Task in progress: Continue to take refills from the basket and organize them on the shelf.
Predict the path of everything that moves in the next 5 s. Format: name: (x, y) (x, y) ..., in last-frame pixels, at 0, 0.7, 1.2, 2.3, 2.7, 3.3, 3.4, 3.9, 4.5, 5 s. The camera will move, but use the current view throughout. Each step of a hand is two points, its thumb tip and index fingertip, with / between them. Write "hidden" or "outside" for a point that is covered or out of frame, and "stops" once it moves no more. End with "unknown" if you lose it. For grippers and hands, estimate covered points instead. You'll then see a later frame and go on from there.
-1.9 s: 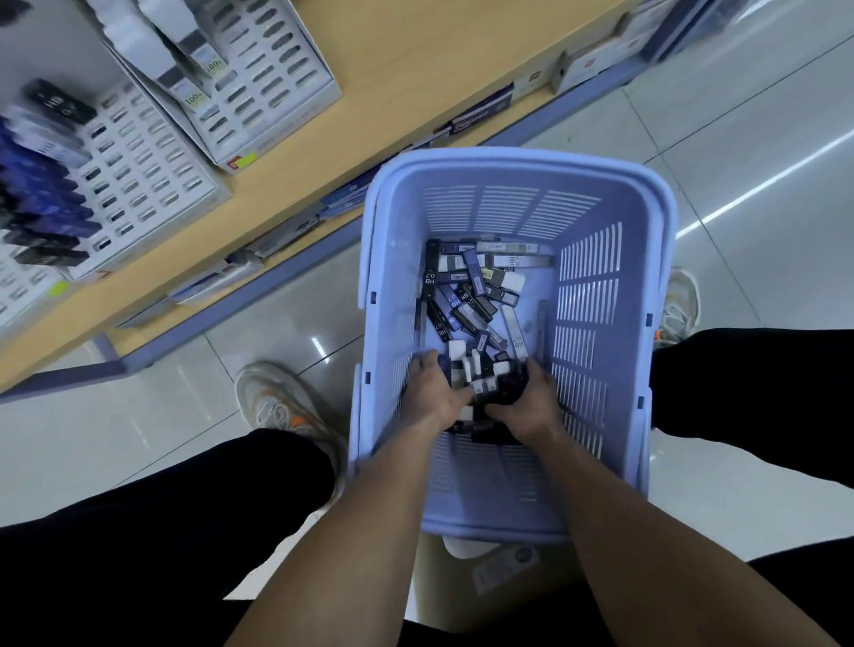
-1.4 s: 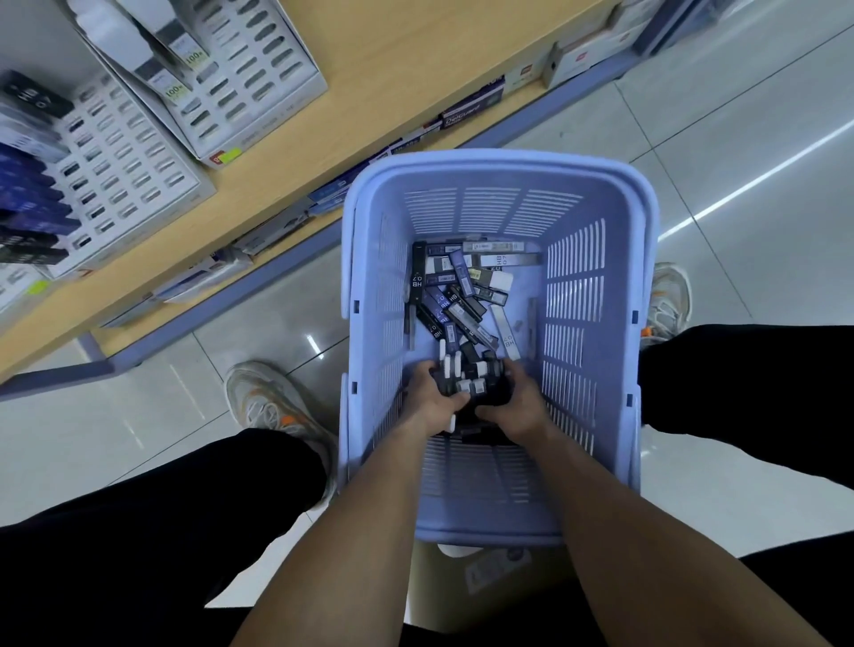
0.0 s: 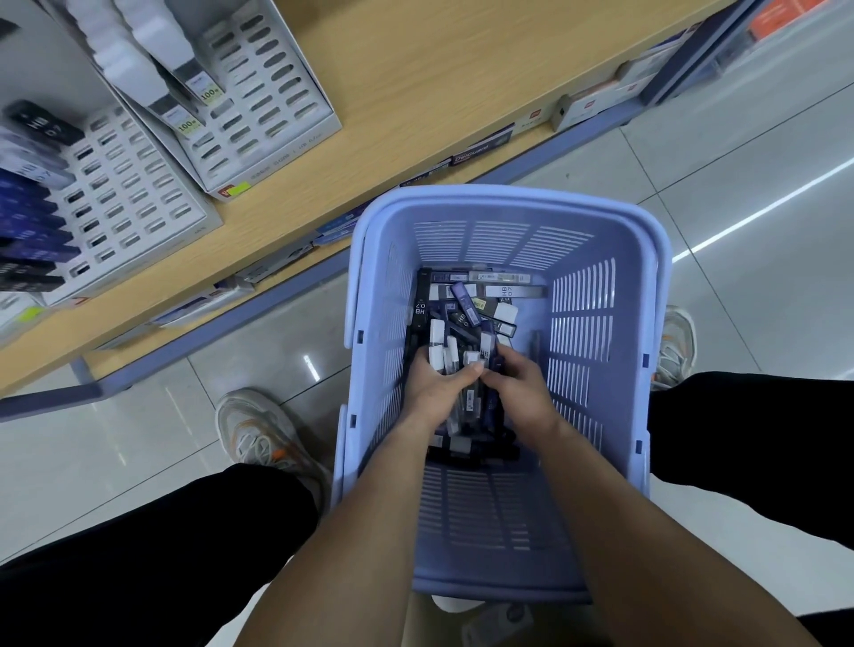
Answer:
bunch of pencil lead refill cases: (455, 370) (441, 357) (447, 359) outside outside outside outside outside outside outside
blue lead refill case: (488, 350) (476, 318) (502, 284) (156, 213) (63, 238) outside outside outside outside outside
clear lead refill case: hidden hidden hidden (143, 534) outside outside outside outside outside outside
white-capped refill case with yellow label: hidden hidden hidden (2, 492) outside outside outside outside outside outside
left hand: (483, 365)/(461, 348) (467, 355)/(452, 342) (482, 347)/(469, 328) (77, 450)/outside outside outside outside outside outside outside
right hand: (479, 372)/(474, 348) (486, 353)/(481, 349) (524, 282)/(514, 312) unknown

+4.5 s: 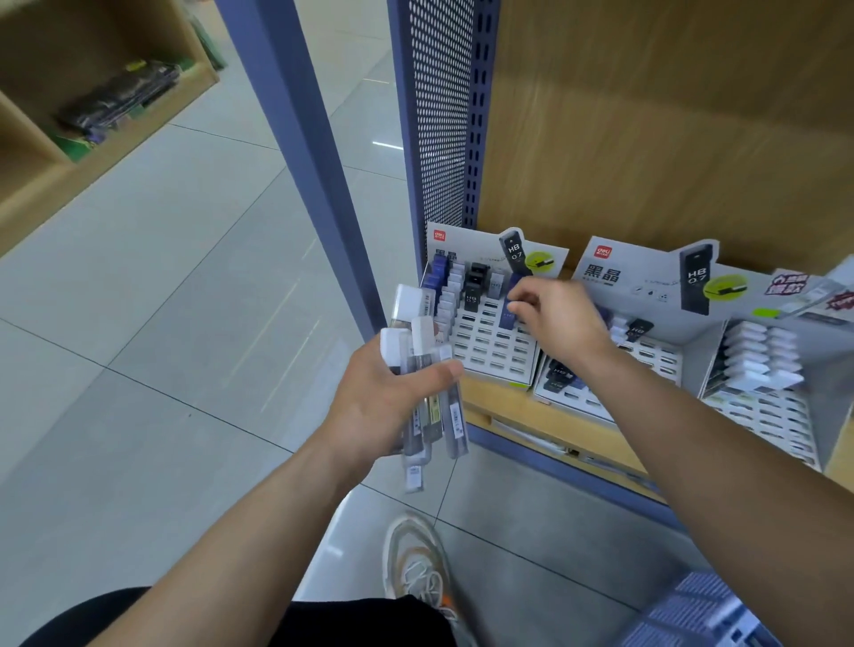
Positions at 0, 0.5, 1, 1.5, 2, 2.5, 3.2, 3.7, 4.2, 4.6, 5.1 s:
bunch of pencil lead refill cases: (418, 383) (458, 366) (492, 365) (457, 374) (406, 399) (414, 389) (418, 383) (416, 382) (419, 378) (436, 369) (483, 363)
clear lead refill case: (454, 411) (501, 373) (600, 377) (567, 346) (501, 289) stops
blue lead refill case: hidden hidden (542, 389) (494, 396) (432, 414) (439, 403) (444, 395) (443, 394) (445, 388) (468, 376) (530, 364)
white-capped refill case with yellow label: (428, 378) (469, 356) (510, 350) (470, 367) (420, 395) (428, 384) (433, 379) (432, 376) (434, 372) (447, 357) (497, 347)
left hand: (458, 359)/(448, 336) (502, 336)/(493, 326) (541, 340)/(535, 321) (499, 353)/(493, 328) (446, 378)/(439, 355) (456, 365)/(444, 347) (459, 357)/(449, 337) (460, 354)/(450, 334) (459, 352)/(449, 331) (473, 345)/(467, 317) (525, 334)/(523, 310)
right hand: (514, 302)/(511, 306) (501, 393)/(512, 375) (591, 376)/(611, 382) (554, 340)/(558, 325) (513, 253)/(514, 245) (497, 269)/(499, 264) (499, 265)/(500, 261) (497, 285)/(499, 280) (497, 273)/(493, 272) (504, 329)/(499, 316) (522, 395)/(532, 367)

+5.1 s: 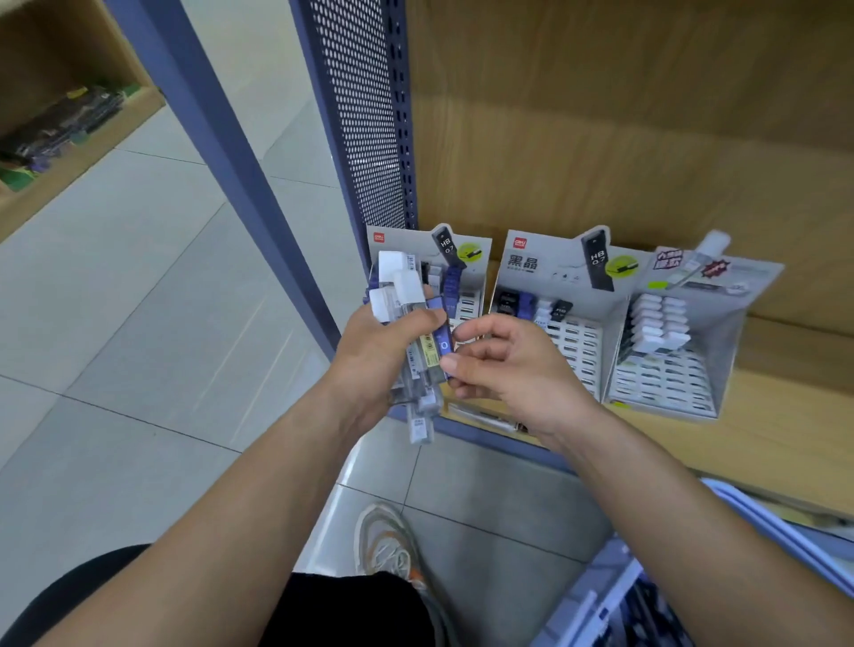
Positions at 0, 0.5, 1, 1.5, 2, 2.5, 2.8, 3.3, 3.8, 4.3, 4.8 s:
bunch of pencil lead refill cases: (410, 341) (431, 344) (431, 350) (426, 368) (425, 370) (423, 368) (423, 365) (430, 359) (423, 353) (428, 352) (550, 353)
blue lead refill case: (442, 336) (475, 343) (510, 345) (533, 356) (519, 356) (519, 360) (516, 359) (518, 350) stops
white-capped refill case with yellow label: (420, 327) (443, 329) (447, 337) (443, 360) (441, 361) (439, 359) (440, 355) (449, 347) (448, 342) (491, 335) (606, 354)
left hand: (442, 314)/(440, 294) (464, 313)/(465, 306) (468, 320)/(465, 309) (464, 350)/(461, 334) (463, 353)/(464, 336) (461, 349)/(462, 332) (461, 345)/(461, 328) (471, 332)/(468, 323) (460, 310)/(455, 318) (470, 302)/(459, 312) (612, 328)/(597, 323)
right hand: (441, 364)/(451, 341) (483, 359)/(484, 349) (536, 350)/(541, 338) (545, 341)/(543, 337) (531, 354)/(529, 351) (533, 357)/(527, 354) (519, 365)/(513, 364) (452, 390)/(466, 381) (443, 383)/(453, 379) (470, 375)/(488, 382) (578, 398)/(613, 404)

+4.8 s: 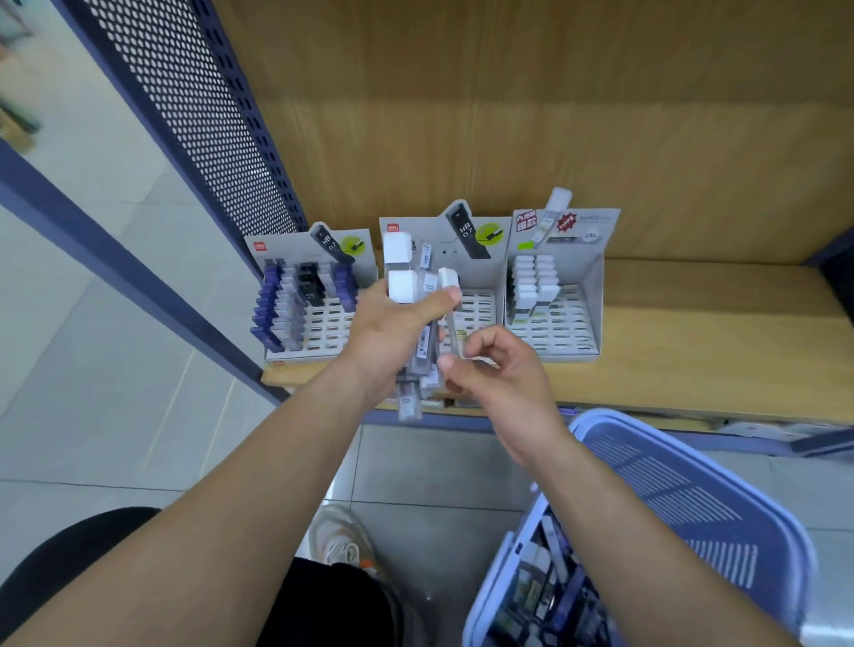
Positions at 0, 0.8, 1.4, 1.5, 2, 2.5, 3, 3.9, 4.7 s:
bunch of pencil lead refill cases: (411, 324) (532, 330) (446, 351) (445, 351) (447, 348) (445, 348) (454, 341) (453, 340) (439, 330)
white-capped refill case with yellow label: (452, 315) (587, 348) (554, 304) (553, 304) stops
clear lead refill case: hidden hidden hidden hidden hidden hidden hidden (475, 334) (489, 306)
left hand: (458, 291)/(449, 289) (584, 312)/(570, 308) (493, 336)/(480, 333) (491, 337)/(479, 331) (493, 332)/(477, 329) (491, 332)/(477, 327) (496, 317)/(484, 320) (499, 310)/(488, 310) (484, 317)/(468, 299)
right hand: (439, 360)/(467, 359) (571, 377)/(601, 295) (564, 289)/(560, 284) (564, 289)/(560, 282) (559, 295)/(554, 288) (561, 295)/(559, 288) (546, 302)/(543, 299) (473, 361)/(483, 346) (513, 325)/(513, 308)

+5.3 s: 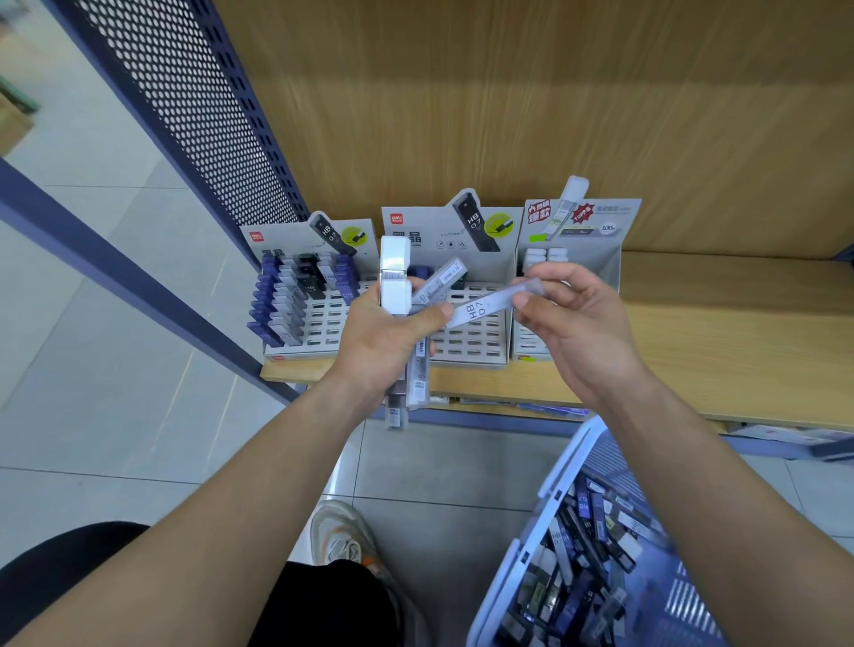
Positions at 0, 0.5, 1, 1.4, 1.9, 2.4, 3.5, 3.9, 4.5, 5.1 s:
bunch of pencil lead refill cases: (403, 330) (356, 340) (330, 366) (270, 386) (237, 393) (235, 388) (245, 375) (257, 357) (327, 333) (328, 386)
clear lead refill case: (492, 304) (421, 318) (447, 337) (353, 289) (329, 274) stops
clear lead refill case: (438, 283) (394, 294) (363, 321) (300, 335) (260, 343) (258, 337) (272, 324) (308, 293) (389, 335) (464, 327)
left hand: (451, 307)/(436, 295) (400, 309)/(385, 299) (369, 336)/(355, 334) (308, 350)/(293, 352) (270, 357)/(256, 355) (271, 347)/(257, 344) (281, 336)/(268, 335) (289, 308)/(285, 315) (367, 307)/(368, 307) (375, 359)/(360, 363)
right hand: (515, 301)/(526, 273) (441, 353)/(441, 313) (446, 321)/(436, 296) (362, 267)/(356, 261) (326, 257)/(324, 249) (322, 269)/(318, 264) (276, 292)/(272, 298) (321, 279)/(323, 278) (378, 342)/(373, 305) (467, 308)/(472, 307)

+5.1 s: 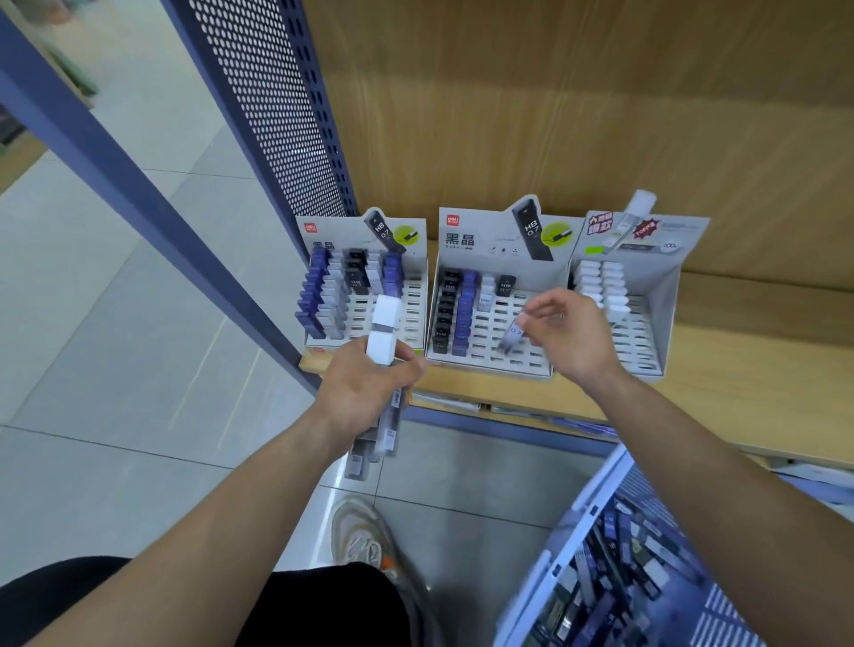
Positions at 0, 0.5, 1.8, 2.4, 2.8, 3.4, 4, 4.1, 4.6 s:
bunch of pencil lead refill cases: (378, 383) (378, 374) (380, 345) (398, 353) (398, 358) (376, 367) (371, 366) (369, 365) (386, 355)
clear lead refill case: (514, 335) (487, 304) (484, 302) (484, 302) (484, 302) (484, 302) hidden hidden hidden
clear lead refill case: (387, 427) (390, 419) (433, 371) (469, 342) (478, 337) (498, 312) (482, 312) stops
left hand: (427, 359)/(411, 363) (426, 353)/(411, 352) (420, 295)/(412, 326) (449, 323)/(441, 341) (450, 336)/(440, 347) (426, 341)/(414, 354) (418, 337)/(408, 349) (417, 333)/(406, 346) (431, 309)/(426, 338)
right hand: (519, 316)/(524, 316) (496, 295)/(496, 292) (427, 386)/(428, 375) (472, 352)/(463, 326) (486, 338)/(484, 296) (506, 301)/(506, 295) (486, 316)/(482, 310) (485, 317)/(481, 312) (405, 387)/(423, 377)

